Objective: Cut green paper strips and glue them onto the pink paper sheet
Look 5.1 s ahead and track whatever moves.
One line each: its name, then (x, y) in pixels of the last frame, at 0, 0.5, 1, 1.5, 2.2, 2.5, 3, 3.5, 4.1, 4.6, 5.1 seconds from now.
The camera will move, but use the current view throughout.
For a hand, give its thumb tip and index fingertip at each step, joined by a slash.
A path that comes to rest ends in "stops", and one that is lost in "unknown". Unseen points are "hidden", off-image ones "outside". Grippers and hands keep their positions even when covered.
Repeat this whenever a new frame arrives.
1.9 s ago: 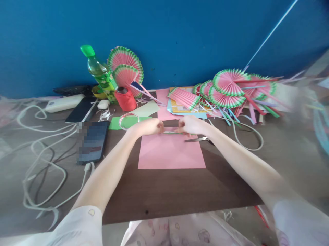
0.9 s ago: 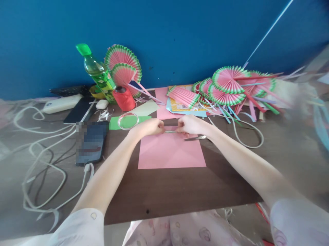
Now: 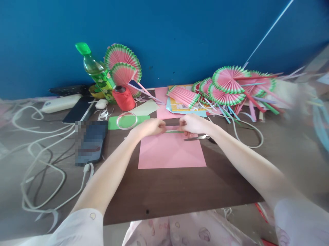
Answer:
narrow green paper strip: (170, 131) (170, 131) (170, 132) (170, 132) (166, 131) (164, 131) (159, 135) stops
thin white tape roll: (127, 120) (127, 120) (127, 120) (127, 120) (127, 120) (129, 120) (153, 115) (158, 122) (161, 118) (163, 116) (164, 116)
left hand: (164, 130)/(160, 134) (165, 130)/(161, 133) (166, 130)/(162, 133) (164, 130)/(160, 133) (141, 116)/(139, 116) (136, 127)/(132, 127) (155, 121)/(158, 121) (154, 135)/(163, 134) (163, 129)/(174, 114) (168, 122)/(174, 112) (170, 119)/(169, 114)
right hand: (177, 132)/(184, 132) (180, 132)/(184, 131) (180, 132)/(184, 131) (181, 133)/(190, 132) (180, 131)/(187, 129) (177, 131)/(183, 127) (175, 117)/(174, 119) (170, 124)/(162, 117) (169, 122)/(161, 111) (171, 118)/(161, 112) (172, 120)/(165, 118)

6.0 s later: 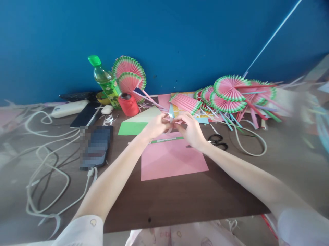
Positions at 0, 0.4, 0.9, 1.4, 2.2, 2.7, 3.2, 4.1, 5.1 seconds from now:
left hand: (174, 126)/(172, 122) (175, 129)/(172, 128) (172, 125)/(170, 126) (170, 124)/(170, 126) (169, 124)/(168, 128) (170, 126)/(170, 129) (171, 125)/(171, 130) (172, 128)/(171, 131) (173, 127)/(175, 123)
right hand: (176, 124)/(172, 125) (174, 124)/(174, 123) (173, 123)/(175, 124) (175, 122)/(175, 123) (175, 122)/(175, 126) (176, 124)/(176, 128) (176, 125)/(176, 125) (178, 127)/(178, 132) (176, 123)/(184, 119)

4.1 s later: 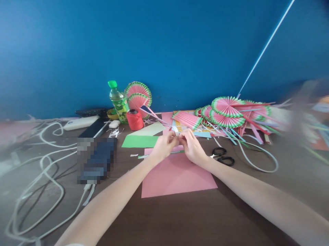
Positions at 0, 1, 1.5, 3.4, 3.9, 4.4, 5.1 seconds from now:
black-handled scissors: (215, 156) (215, 156) (215, 156) (203, 130) (200, 135) stops
left hand: (176, 139)/(175, 143) (177, 139)/(178, 135) (177, 139)/(177, 135) (174, 138)/(175, 134) (176, 139)/(176, 135) stops
right hand: (182, 138)/(182, 143) (180, 134)/(187, 130) (182, 133)/(186, 127) (210, 135)/(200, 131) (205, 141)/(194, 135) (206, 140)/(194, 134) (206, 142)/(196, 137)

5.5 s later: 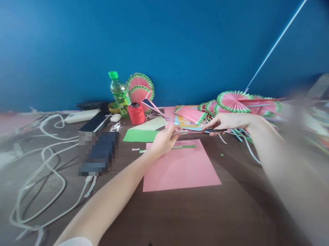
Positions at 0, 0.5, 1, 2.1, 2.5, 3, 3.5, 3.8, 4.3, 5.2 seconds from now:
narrow green paper strip: (171, 148) (171, 148) (171, 148) (171, 148) (171, 148) (171, 148) (172, 156) (166, 148) stops
thin white tape roll: (176, 130) (172, 126) (168, 124) (173, 123) (175, 126) (174, 127) (171, 121) (164, 119) (156, 129) (150, 131)
black-handled scissors: (204, 130) (201, 127) (205, 122) (207, 130) stops
left hand: (179, 135)/(180, 130) (174, 129)/(175, 125) (170, 127)/(172, 127) (173, 126)/(177, 127) (173, 130)/(177, 130) (175, 130)/(176, 132) (168, 124)/(172, 127) (162, 122)/(166, 123) (162, 129)/(158, 133) (174, 139)/(176, 142)
right hand: (211, 137)/(201, 132) (206, 134)/(195, 128) (209, 126)/(204, 122) (179, 127)/(174, 125) (179, 128)/(178, 129) (179, 129)/(177, 131) (181, 126)/(180, 128) (172, 151)/(171, 142) (174, 141)/(172, 138) (186, 128)/(182, 129)

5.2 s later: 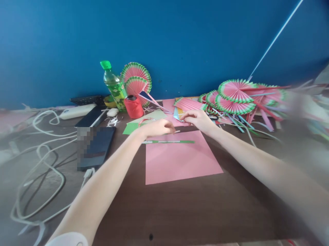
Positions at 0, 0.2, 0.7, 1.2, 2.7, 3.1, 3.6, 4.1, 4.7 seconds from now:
narrow green paper strip: (167, 141) (165, 142) (159, 142) (160, 142) (165, 142) (166, 141) (164, 142) (163, 143) (160, 144)
left hand: (172, 132)/(175, 135) (187, 138)/(186, 142) (191, 139)/(188, 143) (189, 139)/(187, 144) (187, 139)/(181, 139) (182, 140)/(182, 139) (184, 140)/(182, 138) (178, 140)/(183, 141) (175, 136)/(181, 136)
right hand: (185, 120)/(181, 122) (185, 123)/(185, 127) (193, 134)/(200, 136) (195, 140)/(204, 138) (193, 144)/(199, 142) (194, 143)/(200, 142) (188, 144)/(188, 138) (189, 144)/(187, 137) (182, 134)/(185, 135)

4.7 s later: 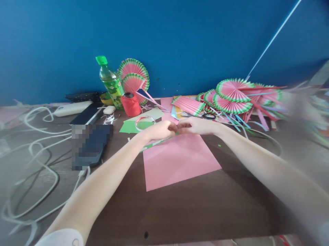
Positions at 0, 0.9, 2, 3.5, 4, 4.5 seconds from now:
narrow green paper strip: (157, 143) (153, 150) (157, 153) (168, 146) (170, 137) (177, 122)
left hand: (172, 135)/(178, 135) (174, 128)/(174, 130) (173, 129)/(175, 132) (169, 118)/(168, 119) (168, 118)/(174, 117) (175, 125)/(176, 127)
right hand: (179, 133)/(182, 134) (178, 125)/(175, 126) (177, 127)/(174, 131) (169, 126)/(176, 134) (171, 125)/(172, 131) (181, 113)/(182, 120)

